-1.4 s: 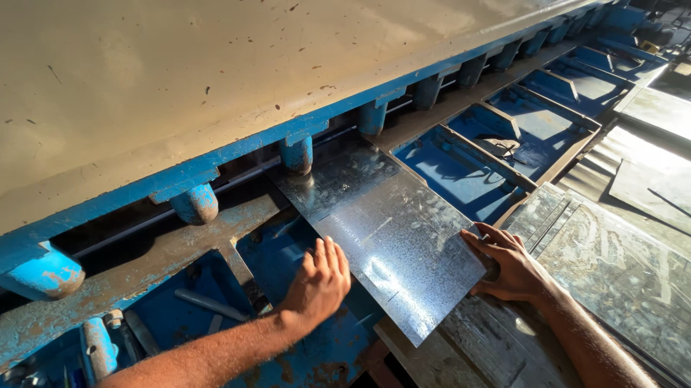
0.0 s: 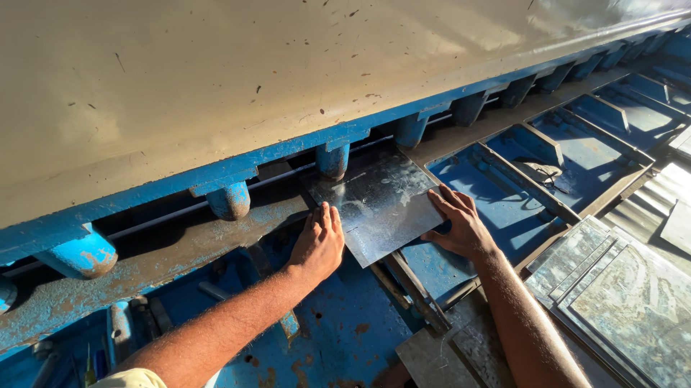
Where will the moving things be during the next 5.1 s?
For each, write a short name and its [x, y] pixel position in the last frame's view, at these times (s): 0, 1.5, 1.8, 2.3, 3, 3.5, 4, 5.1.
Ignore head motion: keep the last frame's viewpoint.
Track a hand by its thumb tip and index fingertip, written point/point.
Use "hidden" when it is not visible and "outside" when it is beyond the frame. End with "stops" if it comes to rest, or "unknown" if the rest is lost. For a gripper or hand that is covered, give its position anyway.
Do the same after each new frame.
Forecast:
left hand: [333, 235]/[329, 206] [340, 239]/[333, 208] [338, 238]/[332, 206] [338, 239]/[330, 206] [340, 240]/[331, 208] [339, 237]/[329, 206] [341, 239]/[331, 206] [336, 252]/[334, 214]

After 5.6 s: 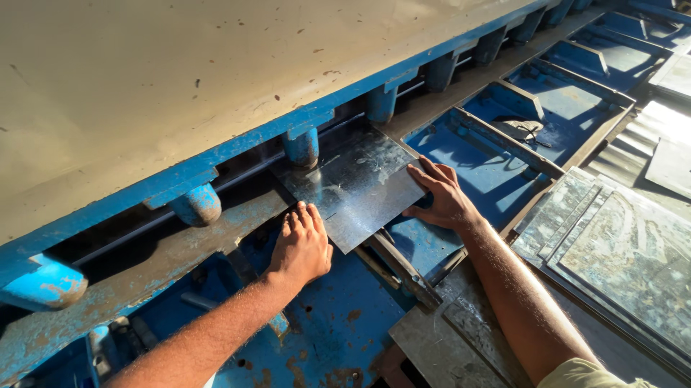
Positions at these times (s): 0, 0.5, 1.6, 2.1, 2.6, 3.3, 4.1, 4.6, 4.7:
short galvanized metal sheet: [354, 188] [350, 185] outside outside hidden hidden hidden hidden hidden
long galvanized metal sheet: [635, 264] [635, 264] [635, 264] [635, 264] [635, 264] outside outside outside outside
left hand: [323, 241]/[308, 204] [355, 255]/[308, 200] [652, 280]/[674, 247] unknown
right hand: [405, 218]/[409, 166] [404, 216]/[403, 164] outside unknown

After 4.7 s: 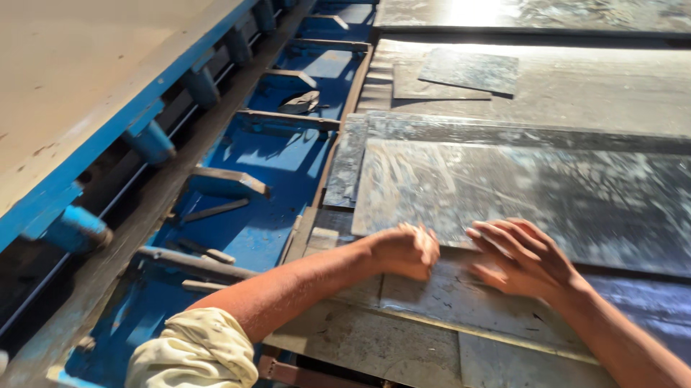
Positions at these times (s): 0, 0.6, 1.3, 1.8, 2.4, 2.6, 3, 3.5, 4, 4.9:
long galvanized metal sheet: [529, 203] [398, 215] [329, 230] [370, 225] [353, 227] [338, 231] [316, 234] [342, 225] [330, 235] [256, 244]
left hand: [416, 244]/[424, 232] [321, 269]/[311, 282] [197, 290]/[202, 276] [216, 293]/[215, 292] [170, 285]/[166, 288] [156, 282]/[154, 285] [154, 291]/[153, 286] [233, 297]/[236, 281] [254, 294]/[252, 286] [165, 286]/[160, 282]
right hand: [479, 261]/[474, 235] [408, 270]/[405, 263] [327, 288]/[315, 248] [474, 286]/[481, 257] [446, 269]/[451, 252] [424, 289]/[420, 271] [303, 291]/[296, 286] [319, 272]/[318, 230] [355, 262]/[343, 223] [149, 226]/[155, 200]

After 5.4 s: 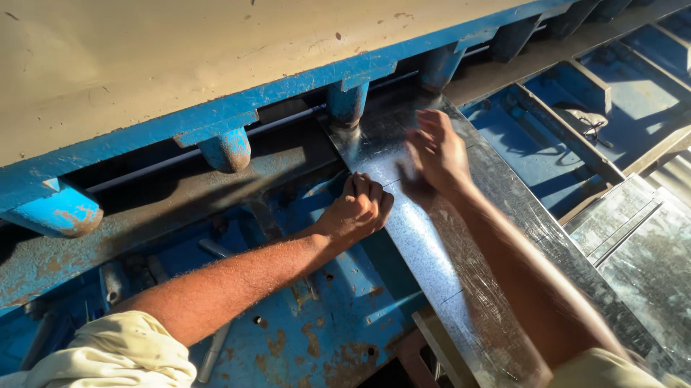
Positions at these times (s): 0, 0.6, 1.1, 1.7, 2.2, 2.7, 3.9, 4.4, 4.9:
long galvanized metal sheet: [464, 259] [451, 254] [446, 249] [440, 248] stops
left hand: [372, 196]/[372, 189] [356, 192]/[358, 191] [351, 199]/[353, 195] [339, 189]/[342, 163] [337, 189]/[340, 160] [333, 187]/[340, 158] stops
right hand: [412, 136]/[424, 115] [498, 169]/[500, 191] [489, 179]/[494, 190] [486, 175]/[492, 190] [488, 169]/[490, 194] stops

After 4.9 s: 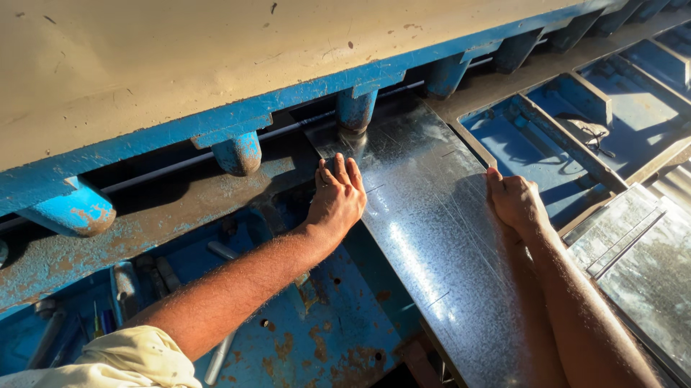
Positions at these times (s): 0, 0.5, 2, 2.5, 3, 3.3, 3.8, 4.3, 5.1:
long galvanized metal sheet: [441, 253] [441, 251] [443, 251] [439, 251] [438, 251] [429, 237] [439, 240] [438, 239] [438, 245]
left hand: [340, 186]/[349, 158] [338, 188]/[349, 156] [340, 185]/[351, 155] [341, 186]/[349, 156] [340, 184]/[347, 155] [344, 180]/[347, 151] [366, 238]/[376, 199] [393, 270]/[370, 197] [394, 272]/[366, 206]

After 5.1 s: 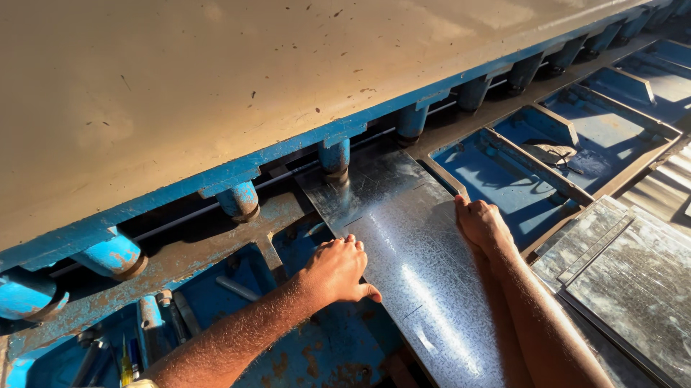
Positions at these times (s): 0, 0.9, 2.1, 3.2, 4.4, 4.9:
long galvanized metal sheet: [423, 275] [421, 276] [448, 289] [459, 275] [580, 380] outside
left hand: [381, 302]/[352, 243] [381, 301]/[354, 241] [362, 274]/[361, 245] [370, 264]/[377, 245] [378, 242]/[372, 257] unknown
right hand: [459, 197]/[467, 223] [459, 195]/[467, 221] [488, 232]/[496, 243] [495, 300]/[497, 272] outside outside

